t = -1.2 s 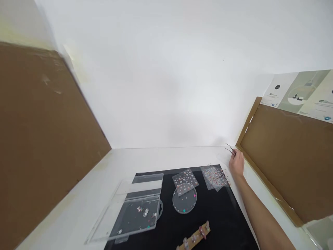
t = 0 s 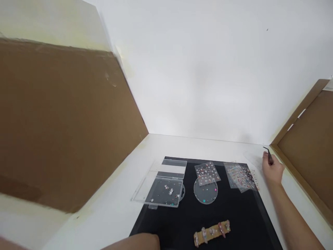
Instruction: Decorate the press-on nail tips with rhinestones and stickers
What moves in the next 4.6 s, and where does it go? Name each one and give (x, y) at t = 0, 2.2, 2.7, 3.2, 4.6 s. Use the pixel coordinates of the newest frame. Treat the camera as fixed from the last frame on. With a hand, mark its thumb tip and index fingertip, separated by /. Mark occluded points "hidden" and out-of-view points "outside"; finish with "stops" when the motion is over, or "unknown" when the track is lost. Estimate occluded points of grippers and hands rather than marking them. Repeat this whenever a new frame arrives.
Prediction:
curved metal tweezers: (270, 156) (251, 164) stops
clear nail sticker sheet: (208, 174) (208, 174) (208, 174) (209, 174) (211, 197)
right hand: (262, 153)/(266, 151) (233, 166)/(232, 163) (212, 173)/(218, 174) (220, 177)/(220, 165) (221, 192)/(220, 182)

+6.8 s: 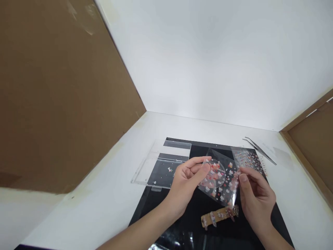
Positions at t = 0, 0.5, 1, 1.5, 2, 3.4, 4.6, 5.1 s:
clear nail sticker sheet: (220, 178) (220, 178) (221, 178) (223, 177) (230, 175) (231, 177) (229, 184) (224, 182)
left hand: (212, 164)/(210, 159) (212, 163)/(212, 160) (210, 164)/(209, 166) (210, 164)/(211, 168) (229, 188)/(231, 185) (227, 185)/(224, 186) (224, 184)/(221, 181) (222, 183)/(222, 182)
right hand: (240, 174)/(237, 171) (240, 173)/(238, 170) (240, 172)/(239, 169) (244, 171)/(242, 168) (249, 169)/(246, 167) (231, 182)/(232, 166) (232, 185)/(227, 178) (231, 181)/(227, 183)

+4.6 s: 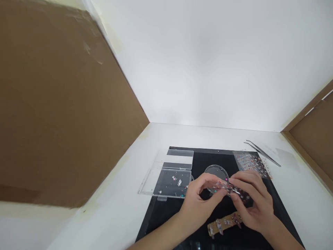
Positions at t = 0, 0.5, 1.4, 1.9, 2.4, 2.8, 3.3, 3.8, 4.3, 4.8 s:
clear nail sticker sheet: (230, 188) (226, 187) (224, 186) (223, 179) (225, 176) (225, 176) (225, 177) (223, 174) (211, 162) (211, 162)
tiny pale nail sticker: hidden hidden hidden hidden hidden hidden hidden (235, 182) (224, 188) (230, 199)
left hand: (226, 188)/(223, 186) (224, 188)/(225, 187) (218, 184)/(224, 179) (223, 188)/(226, 175) (219, 185)/(222, 164) (219, 182)/(222, 172) (219, 181)/(221, 176) (218, 178)/(215, 167) (222, 192)/(214, 162) (232, 204)/(232, 196)
right hand: (234, 189)/(228, 183) (233, 185)/(229, 187) (235, 183)/(229, 188) (237, 181)/(231, 185) (233, 177)/(229, 182) (233, 176)/(230, 181) (234, 177)/(230, 181) (237, 183)/(232, 184) (242, 195)/(234, 208) (229, 194)/(234, 223)

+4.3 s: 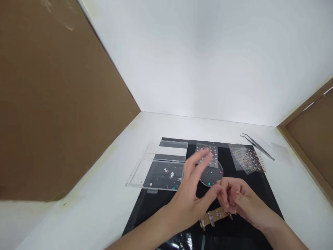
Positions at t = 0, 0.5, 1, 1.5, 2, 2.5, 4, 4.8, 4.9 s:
tiny pale nail sticker: (219, 183) (226, 196) (224, 188) (225, 188) (215, 178) (221, 176) (225, 170) (203, 187) (203, 187)
left hand: (216, 187)/(210, 155) (226, 200)/(227, 193) (219, 187)/(223, 190) (223, 189)/(225, 185) (218, 178)/(217, 178) (207, 164)/(224, 177) (210, 171)/(227, 169) (198, 153)/(202, 154) (197, 151)/(201, 152)
right hand: (239, 192)/(228, 203) (224, 190)/(227, 217) (224, 181)/(226, 219) (223, 182)/(231, 210) (227, 177)/(227, 184) (227, 175)/(222, 174) (232, 170)/(224, 171) (220, 175)/(214, 176) (214, 181)/(208, 182)

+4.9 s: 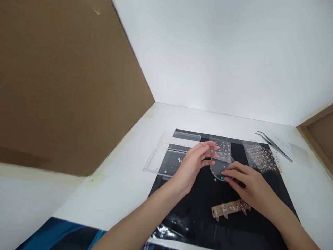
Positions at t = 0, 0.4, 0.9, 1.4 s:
right hand: (228, 175)/(221, 175) (229, 173)/(223, 175) (219, 175)/(217, 179) (217, 176)/(217, 182)

